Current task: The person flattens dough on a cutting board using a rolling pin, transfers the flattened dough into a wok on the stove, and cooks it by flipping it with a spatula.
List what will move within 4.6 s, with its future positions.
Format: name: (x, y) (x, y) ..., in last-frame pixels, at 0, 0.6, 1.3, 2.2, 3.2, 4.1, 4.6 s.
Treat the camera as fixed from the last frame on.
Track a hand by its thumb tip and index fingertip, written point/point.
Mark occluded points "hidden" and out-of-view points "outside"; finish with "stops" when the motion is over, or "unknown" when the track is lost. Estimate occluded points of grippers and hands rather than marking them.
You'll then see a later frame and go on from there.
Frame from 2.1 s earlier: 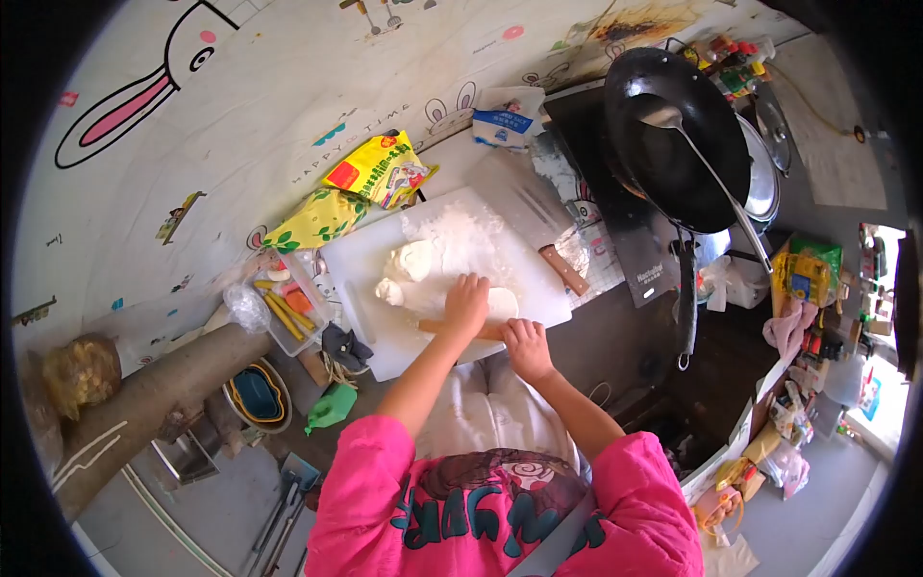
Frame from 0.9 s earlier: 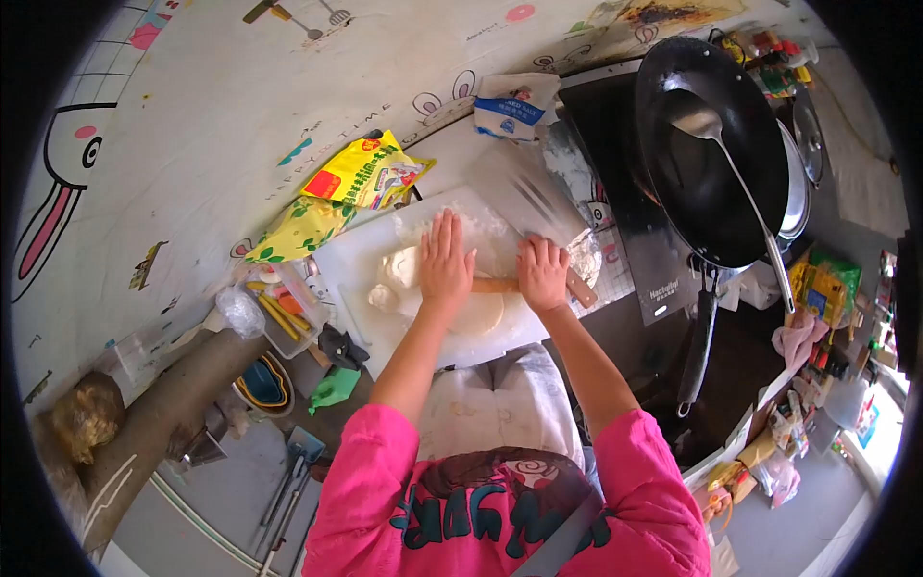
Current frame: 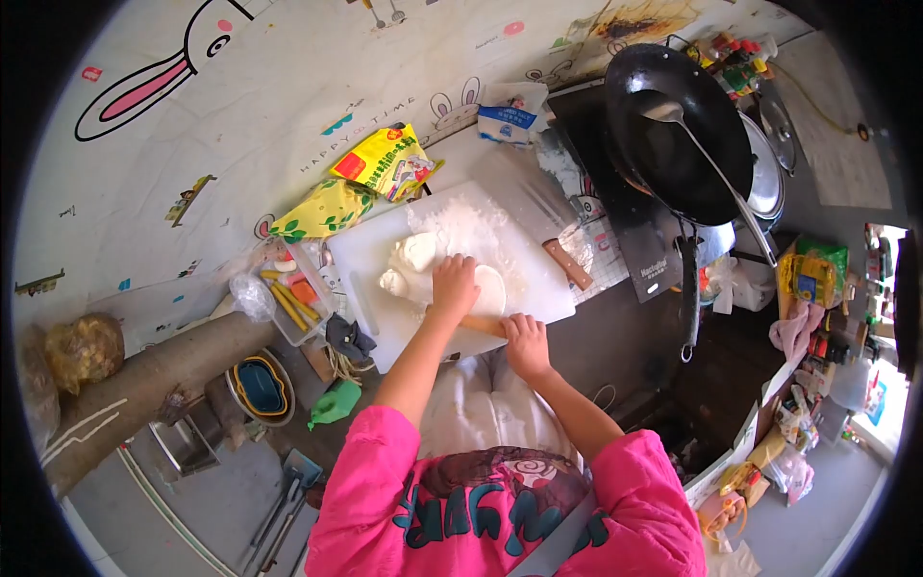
wooden rolling pin: (483, 323) (476, 339) (486, 263) (488, 295) (487, 341) (482, 345) (492, 336)
flat round of dough: (483, 293) (478, 288) (483, 288) (491, 299) (478, 252) (465, 290) (475, 293)
left hand: (476, 288)/(472, 263) (453, 302)/(441, 292) (472, 258)/(457, 223) (485, 298)/(487, 284) (493, 289)/(493, 287) (447, 309)/(435, 306) (489, 307)/(490, 277)
right hand: (508, 334)/(504, 321) (513, 338)/(504, 328) (495, 247)/(494, 218) (519, 304)/(521, 289) (520, 337)/(518, 329) (518, 338)/(517, 329) (520, 327)/(517, 319)

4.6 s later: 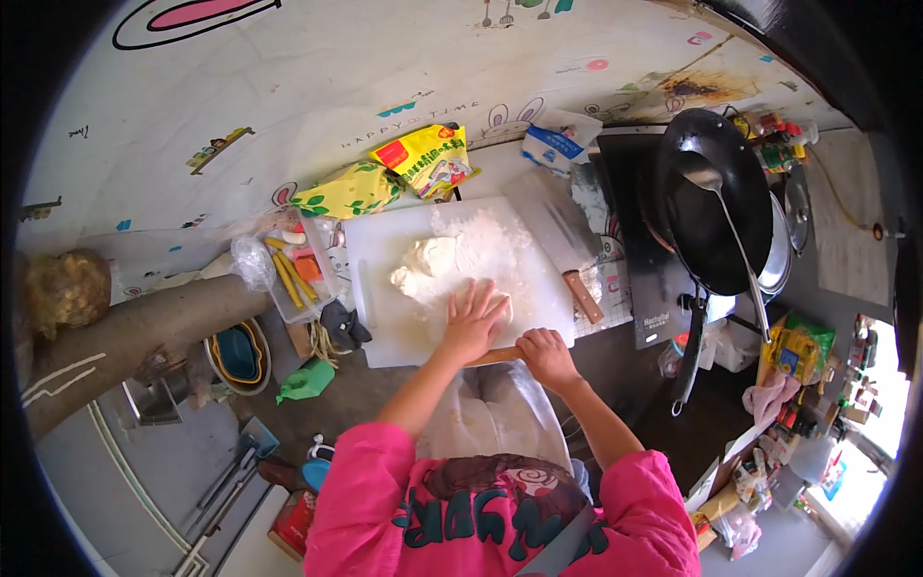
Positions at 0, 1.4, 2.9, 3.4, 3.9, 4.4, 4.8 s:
wooden rolling pin: (493, 355) (490, 325) (455, 339) (457, 343) (454, 338) (433, 354) (467, 332)
flat round of dough: (485, 309) (484, 305) (464, 312) (468, 314) (444, 247) (465, 279) (470, 305)
left hand: (495, 325)/(503, 296) (480, 340)/(479, 307) (421, 351)/(423, 336) (427, 355)/(428, 338) (425, 352)/(424, 337) (407, 369)/(404, 354) (440, 346)/(440, 328)
right hand: (523, 351)/(521, 343) (506, 335)/(516, 307) (468, 300)/(462, 284) (468, 302)/(471, 294) (462, 277)/(460, 268) (474, 310)/(478, 308) (493, 330)/(494, 316)

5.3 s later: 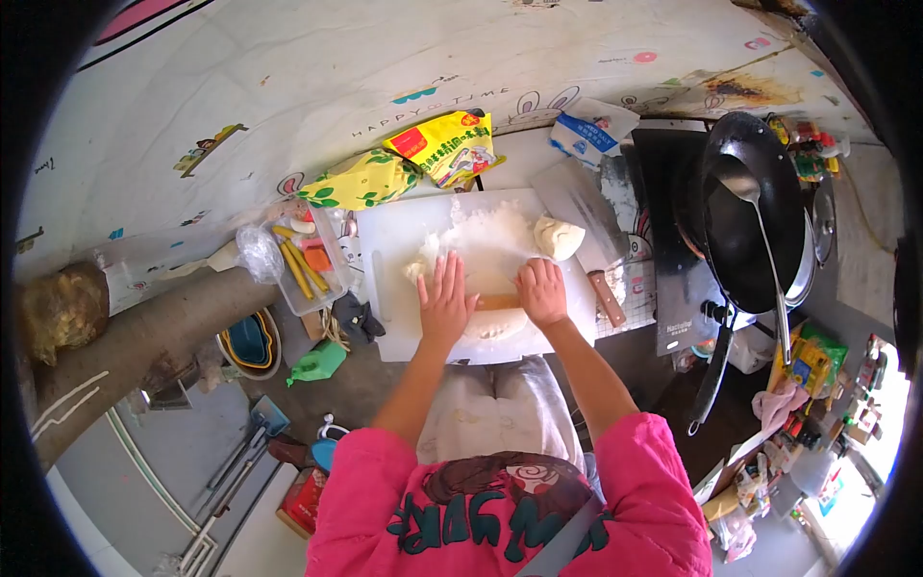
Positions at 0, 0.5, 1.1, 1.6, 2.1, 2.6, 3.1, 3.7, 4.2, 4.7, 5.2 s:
wooden rolling pin: (493, 301) (494, 322) (493, 308) (499, 277) (493, 315) (477, 340) (468, 337) (490, 274) (473, 316) (480, 293) (467, 331)
flat round of dough: (493, 313) (493, 313) (493, 313) (493, 313) (495, 295) (492, 304) (472, 295) stops
small lump of dough: (415, 271) (428, 256) (505, 225) stops
left hand: (473, 295)/(458, 259) (444, 280)/(439, 249) (465, 301)/(453, 267) (473, 241)/(455, 206) (479, 293)/(476, 262) (478, 283)/(483, 273) (440, 289)/(431, 274) (469, 236)/(456, 199) (439, 327)/(429, 290) (458, 275)/(443, 241) (431, 355)/(423, 319)
right hand: (515, 282)/(522, 273) (511, 328)/(517, 317) (513, 320)/(523, 304) (527, 267)/(530, 252) (515, 337)/(516, 316) (503, 348)/(499, 335) (504, 343)/(496, 328) (511, 270)/(520, 254) (478, 355)/(492, 317) (493, 301)/(519, 267) (481, 389)/(487, 350)

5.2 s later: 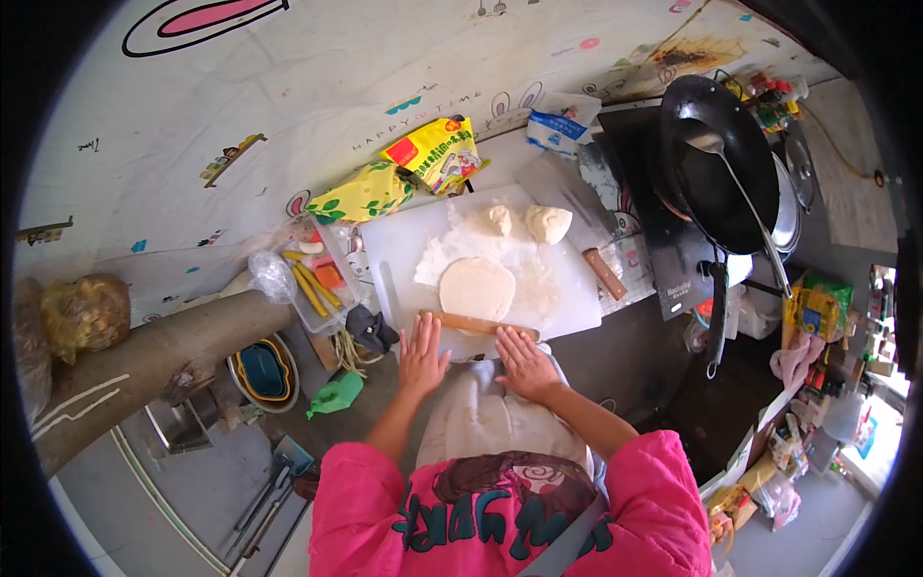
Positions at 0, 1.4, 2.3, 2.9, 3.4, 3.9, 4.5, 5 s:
wooden rolling pin: (477, 325) (481, 342) (501, 306) (510, 273) (493, 317) (488, 292) (480, 306) (476, 343)
left hand: (446, 353)/(434, 318) (476, 278)/(476, 267) (484, 307)/(467, 273) (485, 244)/(465, 209) (470, 332)/(456, 296) (468, 292)/(451, 258) (458, 320)/(444, 286) (481, 283)/(485, 263)
right hand: (499, 379)/(499, 339) (515, 346)/(506, 333) (527, 320)/(528, 298) (530, 266)/(535, 246) (522, 337)/(521, 317) (509, 305)/(516, 278) (501, 338)/(501, 305) (503, 346)/(496, 335)

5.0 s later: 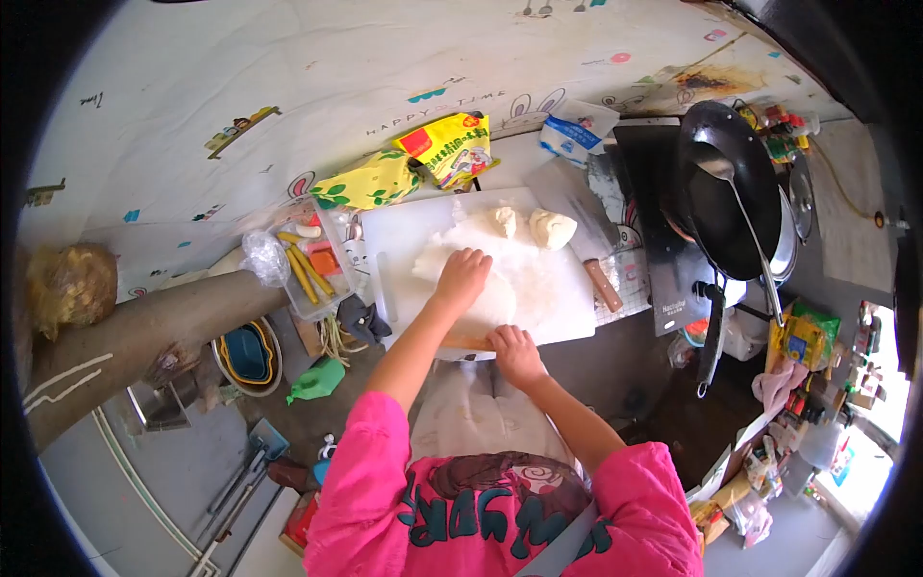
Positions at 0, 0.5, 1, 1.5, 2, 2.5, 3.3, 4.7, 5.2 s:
wooden rolling pin: (470, 343) (470, 347) (469, 350) (481, 334) (517, 279) (497, 303) (486, 335) (460, 259) (512, 283)
flat round of dough: (483, 303) (487, 308) (480, 281) (472, 291) (474, 292) (474, 292) (474, 292) (466, 299) (479, 290)
left hand: (480, 284)/(486, 263) (496, 276)/(500, 270) (460, 275)/(453, 258) (454, 302)/(435, 290) (495, 259)/(478, 225) (470, 321)/(459, 282) (463, 360)/(457, 325) (457, 318)/(436, 305) (439, 256)/(434, 245)
right hand: (497, 348)/(491, 336) (495, 353)/(488, 339) (505, 352)/(496, 340) (523, 334)/(512, 322) (537, 287)/(547, 272) (515, 339)/(531, 301) (497, 374)/(501, 333) (489, 273)/(488, 261) (525, 308)/(534, 298)

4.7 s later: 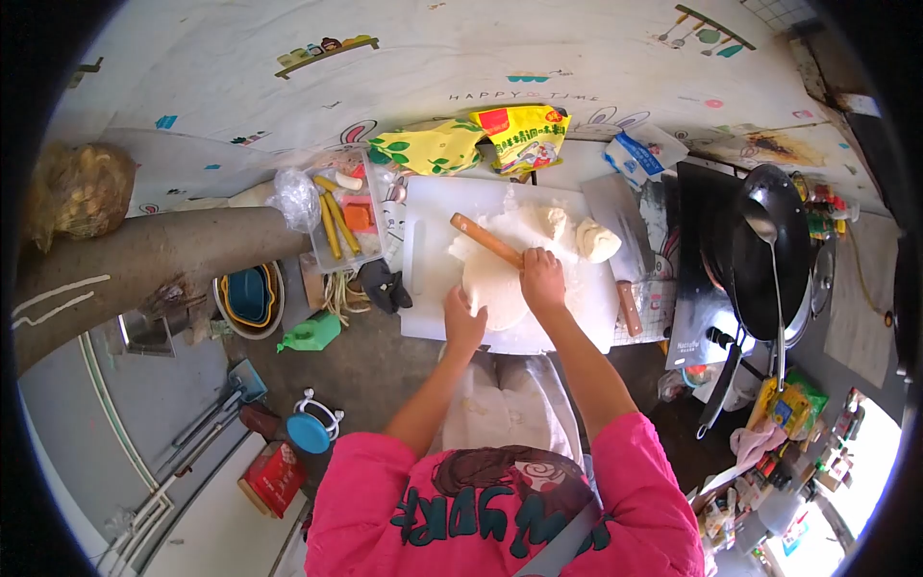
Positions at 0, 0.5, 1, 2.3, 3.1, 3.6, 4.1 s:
wooden rolling pin: (500, 248) (546, 285) (527, 287) (522, 287) (522, 288) (515, 303) (516, 295)
flat round of dough: (495, 288) (512, 284) (517, 276) stops
left hand: (483, 306)/(464, 288) (482, 240)/(479, 228) (504, 281)/(494, 243) (503, 273)/(497, 234) (499, 276)/(495, 237) (482, 301)/(495, 286) (500, 295)/(503, 286)
right hand: (525, 269)/(528, 257) (554, 313)/(565, 305) (548, 299)/(563, 282) (528, 309)/(553, 272) (526, 311)/(548, 272) (523, 333)/(523, 324) (538, 295)/(540, 293)

